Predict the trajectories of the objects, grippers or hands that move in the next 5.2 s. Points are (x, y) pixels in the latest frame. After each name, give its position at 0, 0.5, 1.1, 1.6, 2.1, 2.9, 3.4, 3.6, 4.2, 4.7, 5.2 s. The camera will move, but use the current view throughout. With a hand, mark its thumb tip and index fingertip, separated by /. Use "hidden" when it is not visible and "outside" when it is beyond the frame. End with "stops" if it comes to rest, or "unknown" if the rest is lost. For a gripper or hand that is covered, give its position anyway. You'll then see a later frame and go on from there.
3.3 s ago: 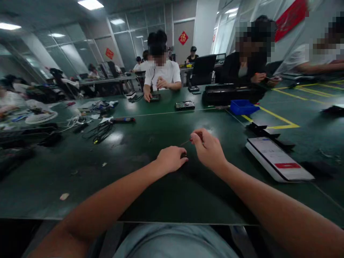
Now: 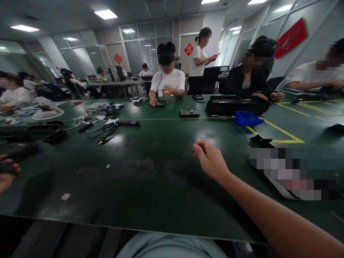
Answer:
black cylindrical connector with silver rim: hidden hidden (51, 152) (128, 139) (172, 150) (175, 154) stops
right hand: (195, 146)/(193, 149) (195, 146)/(193, 149) (194, 147)/(192, 149) (195, 145)/(194, 148) (197, 143)/(194, 146) (197, 145)/(194, 146) (195, 145)/(196, 150) (198, 146)/(194, 147) (198, 145)/(192, 149) (197, 145)/(192, 149) (202, 139)/(198, 144)

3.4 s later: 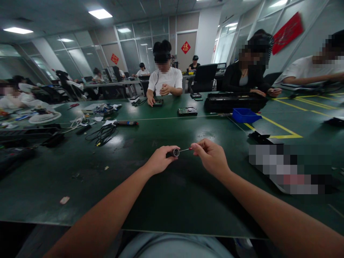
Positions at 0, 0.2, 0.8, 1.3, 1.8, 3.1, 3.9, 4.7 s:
left hand: (177, 158)/(180, 149) (176, 157)/(179, 149) (176, 158)/(179, 150) (176, 158)/(179, 150) (177, 158)/(181, 149) (178, 161)/(181, 152) (176, 150)/(174, 148) (181, 158)/(180, 155)
right hand: (192, 144)/(193, 149) (195, 145)/(192, 146) (195, 143)/(189, 147) (194, 143)/(190, 147) (199, 138)/(195, 143) (193, 145)/(192, 148) (196, 142)/(194, 145) (197, 142)/(196, 144)

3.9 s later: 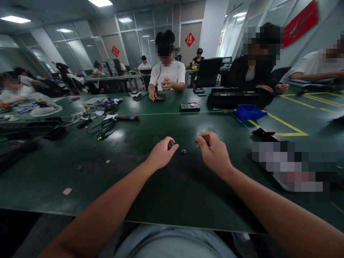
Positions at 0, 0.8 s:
left hand: (178, 145)/(175, 143) (183, 153)/(181, 151)

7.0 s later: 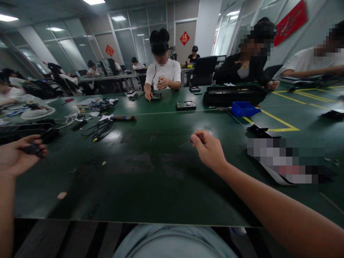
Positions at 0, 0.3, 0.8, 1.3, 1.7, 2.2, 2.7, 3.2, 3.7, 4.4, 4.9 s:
black cylindrical connector with silver rim: (32, 149) (101, 138) (169, 143) (170, 151) stops
left hand: (43, 137)/(49, 140) (107, 142)/(112, 135) (172, 151)/(173, 141) (172, 155)/(177, 147) (172, 152)/(175, 143) (172, 153)/(176, 144) (172, 154)/(176, 144) (172, 153)/(175, 144) (174, 154)/(178, 144) (173, 155)/(177, 145) (172, 155)/(175, 147)
right hand: (193, 136)/(192, 138) (192, 136)/(191, 137) (187, 141)/(186, 142) (194, 137)/(192, 139) (190, 139)/(187, 138) (187, 142)/(190, 145) (189, 141)/(185, 143) (189, 142)/(186, 140) (194, 132)/(192, 137) (193, 135)/(191, 140) (190, 139)/(189, 143)

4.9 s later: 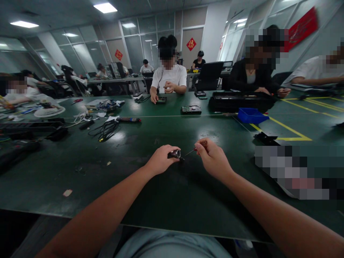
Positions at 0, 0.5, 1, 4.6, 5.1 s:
left hand: (178, 160)/(181, 151) (179, 152)/(176, 146) (183, 159)/(184, 154) unknown

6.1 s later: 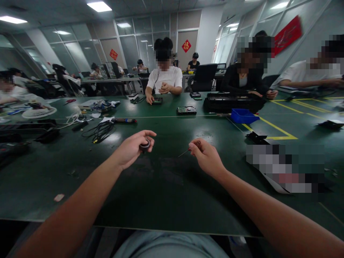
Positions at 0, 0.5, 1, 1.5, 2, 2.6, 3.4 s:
black cylindrical connector with silver rim: (145, 145) (171, 155) (171, 151) stops
left hand: (148, 143)/(154, 136) (169, 162)/(178, 150) (172, 157)/(176, 147) stops
right hand: (190, 144)/(189, 147) (189, 145)/(189, 149) (192, 144)/(190, 145) (192, 145)/(190, 145) (189, 146)/(189, 149) (191, 146)/(187, 145) (195, 138)/(192, 143)

